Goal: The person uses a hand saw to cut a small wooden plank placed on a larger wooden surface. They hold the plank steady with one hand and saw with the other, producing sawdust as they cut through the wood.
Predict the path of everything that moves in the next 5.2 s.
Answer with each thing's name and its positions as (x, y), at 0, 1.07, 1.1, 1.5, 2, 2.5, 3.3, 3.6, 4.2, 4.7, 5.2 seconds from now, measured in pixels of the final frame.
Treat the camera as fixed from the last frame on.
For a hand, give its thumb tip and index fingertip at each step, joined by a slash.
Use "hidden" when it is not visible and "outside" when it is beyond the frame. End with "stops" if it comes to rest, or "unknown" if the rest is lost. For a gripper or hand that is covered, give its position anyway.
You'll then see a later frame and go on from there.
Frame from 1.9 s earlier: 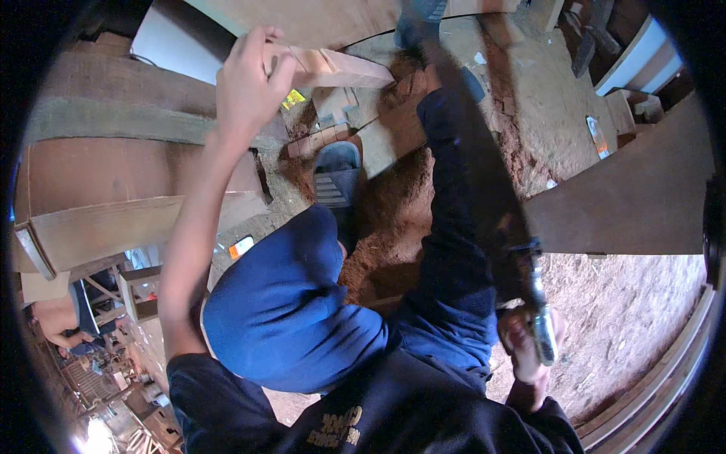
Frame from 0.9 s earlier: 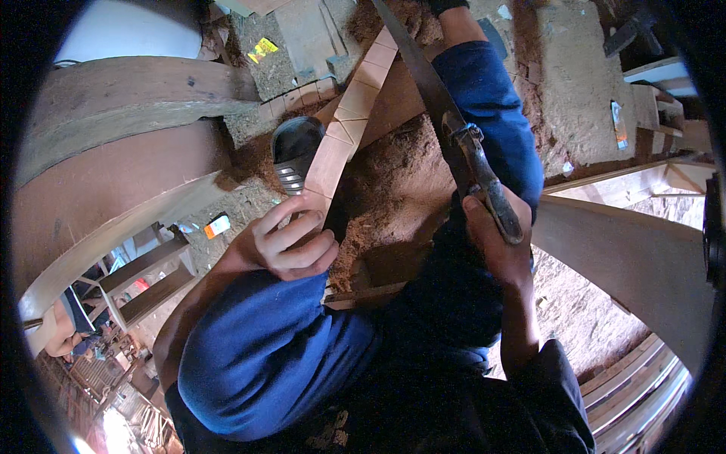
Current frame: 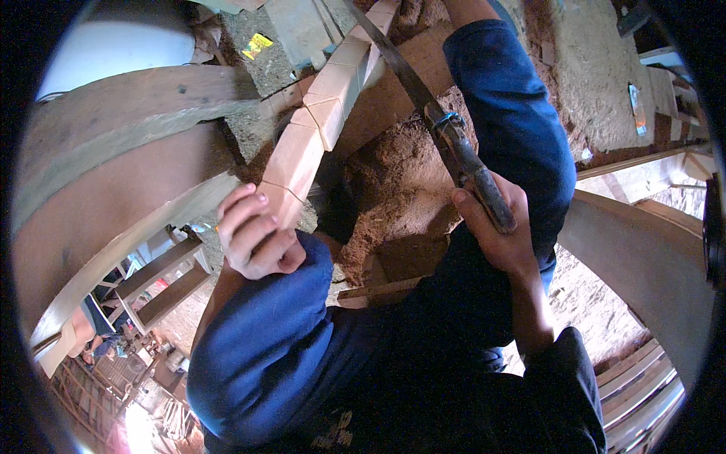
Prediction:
hand saw: (431, 111) (416, 287) (413, 284) (424, 274) (407, 263) (410, 222) (406, 224) (425, 229) (424, 282) (417, 237) (410, 250)
curved wooden plank with saw cuts: (323, 104) (281, 55) (277, 56) (265, 10) (257, 7) (256, 28) (273, 27) (277, 24) (257, 35) (275, 31) (259, 36)
left hand: (289, 231)/(285, 231) (173, 72)/(172, 59) (171, 66)/(170, 54) (151, 13)/(156, 9) (144, 7)/(151, 2) (154, 36)/(160, 36) (159, 40)/(171, 31) (161, 35)/(172, 27) (160, 48)/(164, 48) (160, 42)/(165, 45) (155, 49)/(162, 51)
right hand: (455, 195)/(463, 199) (419, 358)/(428, 352) (421, 355)/(429, 350) (431, 363)/(444, 361) (427, 372)/(430, 364) (421, 355)/(427, 348) (421, 360)/(431, 359) (440, 361)/(446, 357) (440, 385)/(445, 385) (432, 357)/(442, 363) (425, 362)/(434, 360)

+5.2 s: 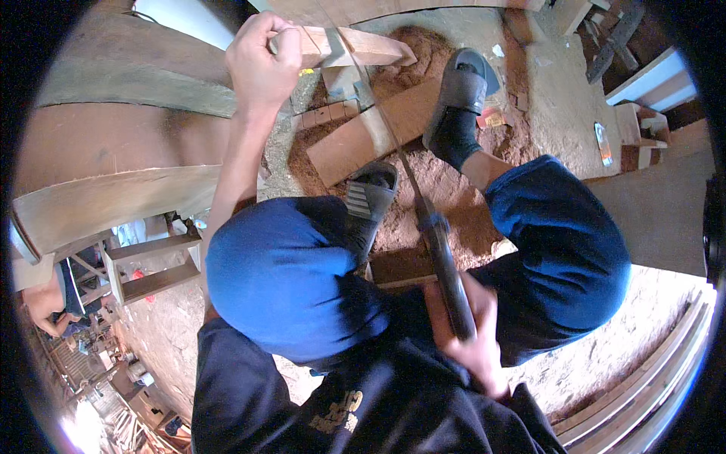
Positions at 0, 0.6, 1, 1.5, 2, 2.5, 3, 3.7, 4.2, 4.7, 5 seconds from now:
hand saw: (416, 191) (420, 182) (410, 168) (411, 167) (426, 216) (409, 201) (394, 127) (400, 171) (407, 132) (401, 133) (467, 123)
curved wooden plank with saw cuts: (346, 47) (349, 49) (348, 48) (356, 49) (347, 45) (336, 49) (350, 46) (338, 44) (360, 46) (356, 53) (326, 64)
left hand: (286, 26)/(284, 31) (280, 35)/(282, 38) (287, 32)/(289, 31) (288, 30)/(291, 31) (287, 24)/(293, 24) (273, 29)/(276, 32) (278, 24)/(278, 29) (273, 20)/(280, 20) (288, 21)/(294, 22) (304, 40)/(315, 32) (261, 78)/(242, 52)
right hand: (427, 293)/(435, 296) (432, 277)/(435, 279) (420, 280)/(426, 283) (421, 277)/(430, 288) (437, 308)/(443, 312) (426, 294)/(430, 296) (416, 241)/(418, 241) (420, 270)/(424, 270) (424, 255)/(429, 257) (425, 228)/(430, 232) (465, 240)/(466, 240)

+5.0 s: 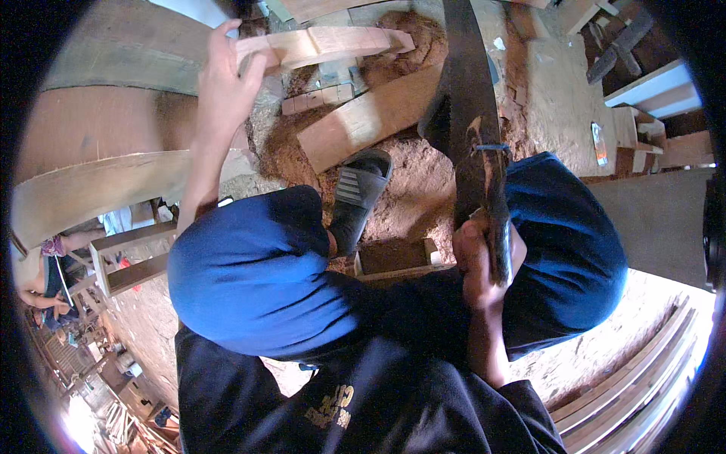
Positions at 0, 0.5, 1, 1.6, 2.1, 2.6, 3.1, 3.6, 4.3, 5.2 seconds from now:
hand saw: (471, 113) (402, 130) (404, 139) (391, 155) (391, 154) (401, 161) (397, 136) (401, 133) (422, 138) (434, 135)
curved wooden plank with saw cuts: (323, 44) (313, 110) (340, 96) (341, 103) (345, 93) (342, 96) (347, 117) (360, 118) (360, 118) (394, 87)
left hand: (253, 58)/(234, 30) (297, 164)/(281, 145) (338, 165)/(319, 150) (338, 168)/(320, 150) (322, 163)/(310, 141) (314, 153)/(309, 131) (304, 163)/(299, 147) (241, 272)/(239, 262) (114, 271)/(120, 240) (329, 148)/(329, 124)
right hand: (464, 235)/(464, 234) (418, 220)/(425, 228) (412, 222)/(419, 225) (392, 227)/(397, 228) (378, 237)/(389, 239) (392, 235)/(401, 238) (397, 204)/(406, 208) (358, 199)/(376, 188) (378, 215)/(389, 201) (363, 208)/(393, 197)

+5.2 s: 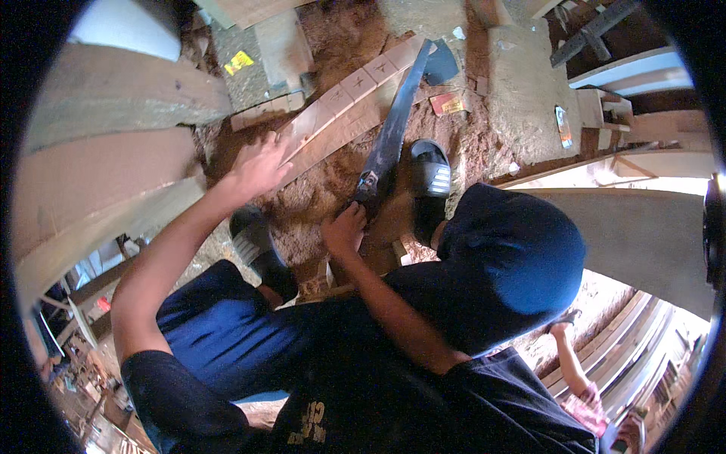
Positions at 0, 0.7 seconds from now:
curved wooden plank with saw cuts: (346, 93) (319, 120)
left hand: (285, 166)/(281, 140) (309, 142)/(294, 114)
right hand: (326, 219)/(355, 204) outside

